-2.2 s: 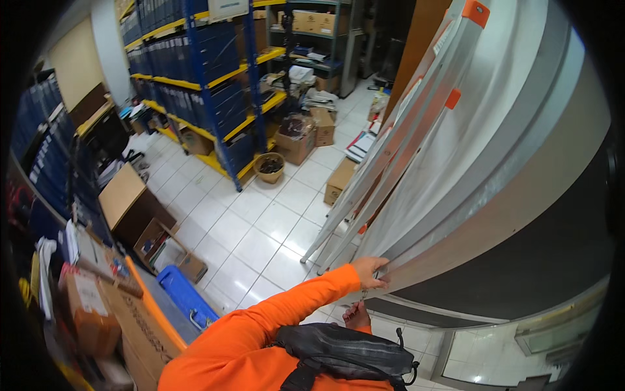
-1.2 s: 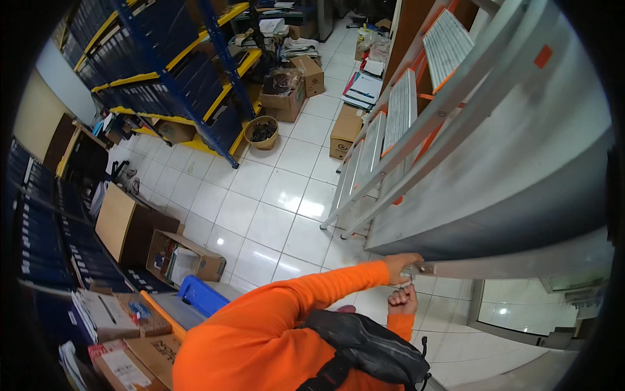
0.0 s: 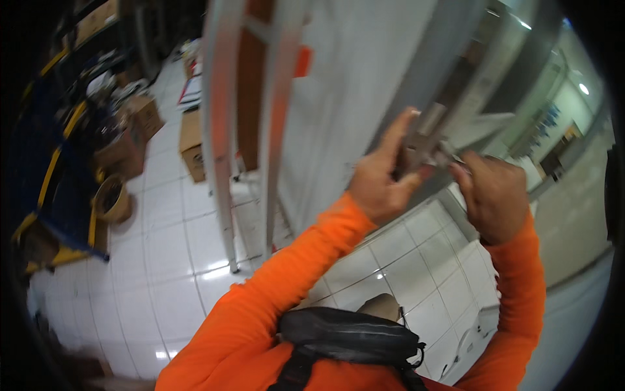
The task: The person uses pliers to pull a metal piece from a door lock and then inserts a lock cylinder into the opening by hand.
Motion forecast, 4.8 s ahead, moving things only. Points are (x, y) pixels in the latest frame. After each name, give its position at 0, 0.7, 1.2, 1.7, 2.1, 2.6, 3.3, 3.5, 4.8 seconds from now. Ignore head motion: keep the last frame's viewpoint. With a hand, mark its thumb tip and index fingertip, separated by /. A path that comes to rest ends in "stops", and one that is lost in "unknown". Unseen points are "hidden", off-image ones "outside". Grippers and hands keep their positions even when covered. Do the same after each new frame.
gray metal door with dark panels: (474, 127) (488, 140) (506, 151) (513, 173) (522, 172) (511, 157) (524, 177) (535, 195) (535, 195)
silver key: (456, 157) (452, 158) (470, 177) (501, 218) (502, 221) (483, 194) (489, 202) stops
left hand: (425, 174)/(403, 110) (428, 168)/(407, 112) (439, 183)/(422, 129) (463, 223)/(458, 164) (465, 227)/(459, 165) (445, 202)/(437, 144) (460, 203)/(452, 129) (476, 217)/(497, 173) unknown
right hand: (452, 168)/(465, 171) (446, 163)/(459, 171) (465, 185)/(477, 191) (497, 225)/(502, 230) (498, 227)/(501, 234) (477, 202)/(486, 210) (452, 389)/outside outside (380, 310)/(382, 308)

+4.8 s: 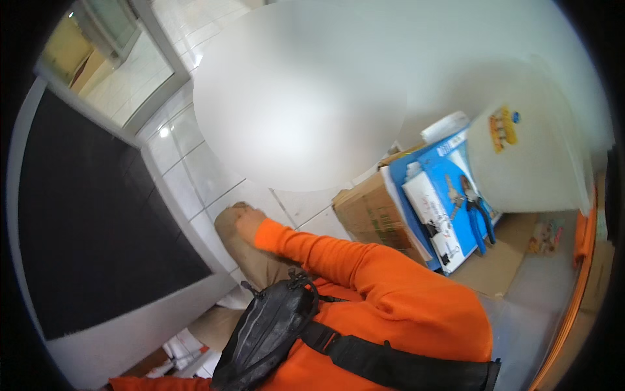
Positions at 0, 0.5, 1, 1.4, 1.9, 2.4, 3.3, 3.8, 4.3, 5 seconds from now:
gray metal door with dark panels: (103, 215) (92, 238) (78, 280) hidden hidden hidden hidden hidden hidden hidden
blue-handled pliers: (476, 212) (476, 212) (475, 188) (483, 247) hidden hidden hidden hidden hidden hidden
right hand: (243, 225)/(242, 218) (397, 179)/(394, 158) (474, 204)/(487, 177) (503, 216)/(445, 60) (83, 355)/(72, 315) unknown

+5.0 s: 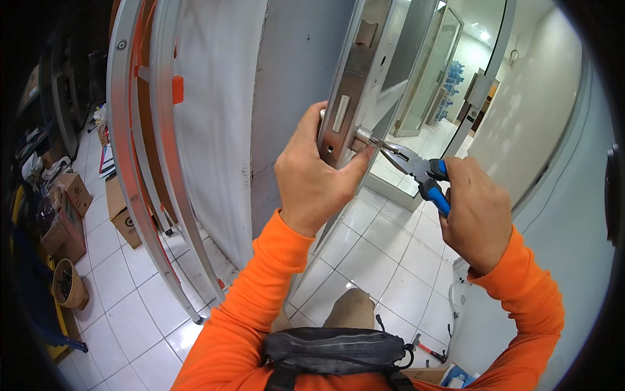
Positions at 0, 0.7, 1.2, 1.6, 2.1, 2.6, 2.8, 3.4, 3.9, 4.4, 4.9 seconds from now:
gray metal door with dark panels: (386, 100) (374, 100) (371, 99) (375, 102) (388, 103) (385, 102) (383, 102) (367, 96) (343, 114) (335, 103) (338, 91)
blue-handled pliers: (425, 173) (408, 160) (407, 158) (413, 159) (411, 161) (413, 163) (408, 162) (384, 139) (371, 131) (375, 126) (361, 127)
silver key: (383, 145) (361, 132) (359, 132) (367, 132) (372, 137) (372, 139) (366, 137) (341, 119) (324, 107) (326, 104) (315, 107)
left hand: (368, 147)/(330, 104) (351, 137)/(309, 108) (349, 135)/(313, 108) (351, 145)/(316, 114) (350, 147)/(313, 114) (353, 143)/(316, 111) (352, 142)/(313, 110) (320, 130)/(292, 103) (312, 130)/(280, 101) (302, 144)/(267, 121) (313, 116)/(257, 93)
right hand: (447, 192)/(448, 171) (440, 187)/(436, 161) (439, 187)/(437, 164) (441, 187)/(437, 160) (437, 178)/(443, 166) (440, 180)/(444, 165) (434, 183)/(437, 164) (410, 161)/(416, 147) (403, 149)/(399, 125) (409, 149)/(393, 120) (389, 151)/(387, 129)

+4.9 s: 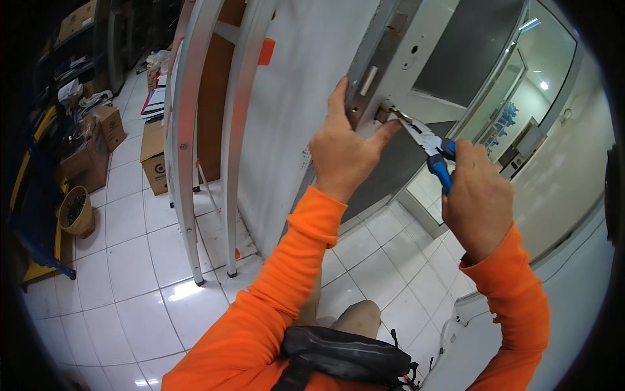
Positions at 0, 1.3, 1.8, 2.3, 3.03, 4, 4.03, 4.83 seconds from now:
gray metal door with dark panels: (425, 108) (430, 110) (428, 107) (430, 111) (429, 110) (431, 111) (431, 110) (434, 119)
blue-handled pliers: (435, 148) (441, 150) (445, 152) (441, 153) (440, 159) (439, 167) (439, 167) (424, 154)
silver key: (401, 115) (407, 117) (410, 120) (408, 120) (407, 120) (411, 125) (411, 125) (399, 120)
left hand: (394, 122)/(347, 83) (396, 126)/(354, 91) (396, 132)/(358, 97) (385, 127)/(360, 97) (380, 123)/(361, 100) (380, 127)/(364, 103) (380, 127)/(364, 103) (372, 121)/(357, 108)
right hand: (452, 177)/(457, 157) (465, 191)/(466, 158) (470, 179)/(472, 162) (463, 187)/(469, 167) (457, 198)/(465, 186) (449, 209)/(458, 200) (449, 209)/(458, 199) (441, 195)/(448, 184)

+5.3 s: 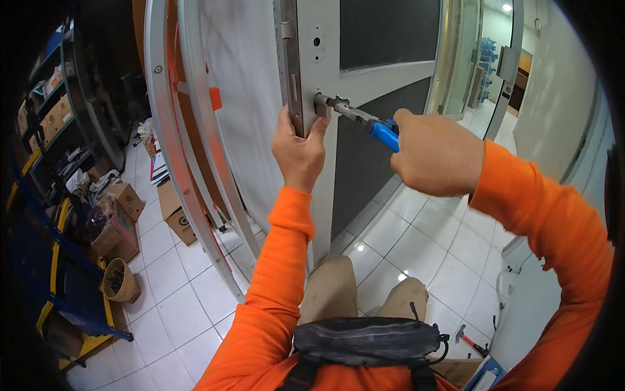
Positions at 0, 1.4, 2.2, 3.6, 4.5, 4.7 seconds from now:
blue-handled pliers: (376, 126) (387, 121) (384, 117) (391, 121) (417, 238) (399, 269)
left hand: (322, 113)/(308, 109) (328, 115)/(305, 100) (327, 115)/(302, 99) (327, 115)/(305, 100) (323, 127)/(283, 99) (346, 123)/(320, 82)
right hand: (406, 169)/(413, 159) (407, 157)/(416, 146) (412, 160)/(417, 153) (417, 148)/(427, 130) (413, 247)/(407, 233) (389, 279)/(390, 275)

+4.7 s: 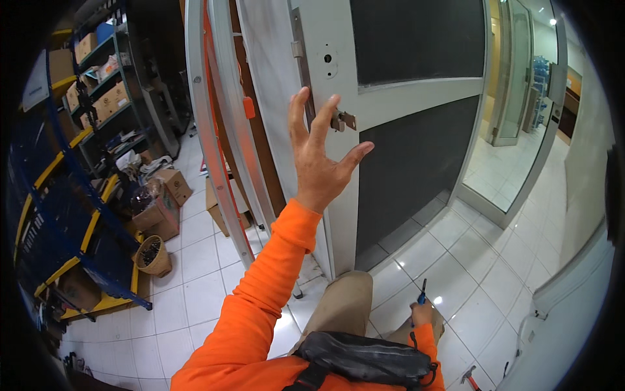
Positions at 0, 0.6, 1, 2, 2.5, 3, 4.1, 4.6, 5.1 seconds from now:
gray metal door with dark panels: (415, 100) (429, 102) (436, 105) (437, 103) (442, 107) (442, 107) (442, 107) (423, 107) (432, 99)
blue-handled pliers: (422, 296) (422, 321) (420, 327) (411, 328) (412, 330) (412, 327) (409, 327) (429, 318) hidden
silver key: (349, 120) (349, 120) (349, 120) (349, 120) (354, 127) (367, 132) (388, 136) stops
left hand: (368, 141)/(339, 99) (341, 130)/(331, 109) (330, 131)/(317, 109) (337, 130)/(324, 117) (325, 138)/(330, 122) (336, 137)/(339, 125) (341, 142)/(361, 121) (361, 171)/(310, 130) (382, 152)/(350, 109)
right hand: (409, 304)/(412, 301) (418, 325)/(425, 321) (412, 321)/(418, 317) (410, 328)/(414, 324) (410, 329)/(414, 328) (411, 328)/(413, 326) (404, 336)/(417, 325) (425, 316)/(428, 317) (388, 144)/(407, 119)

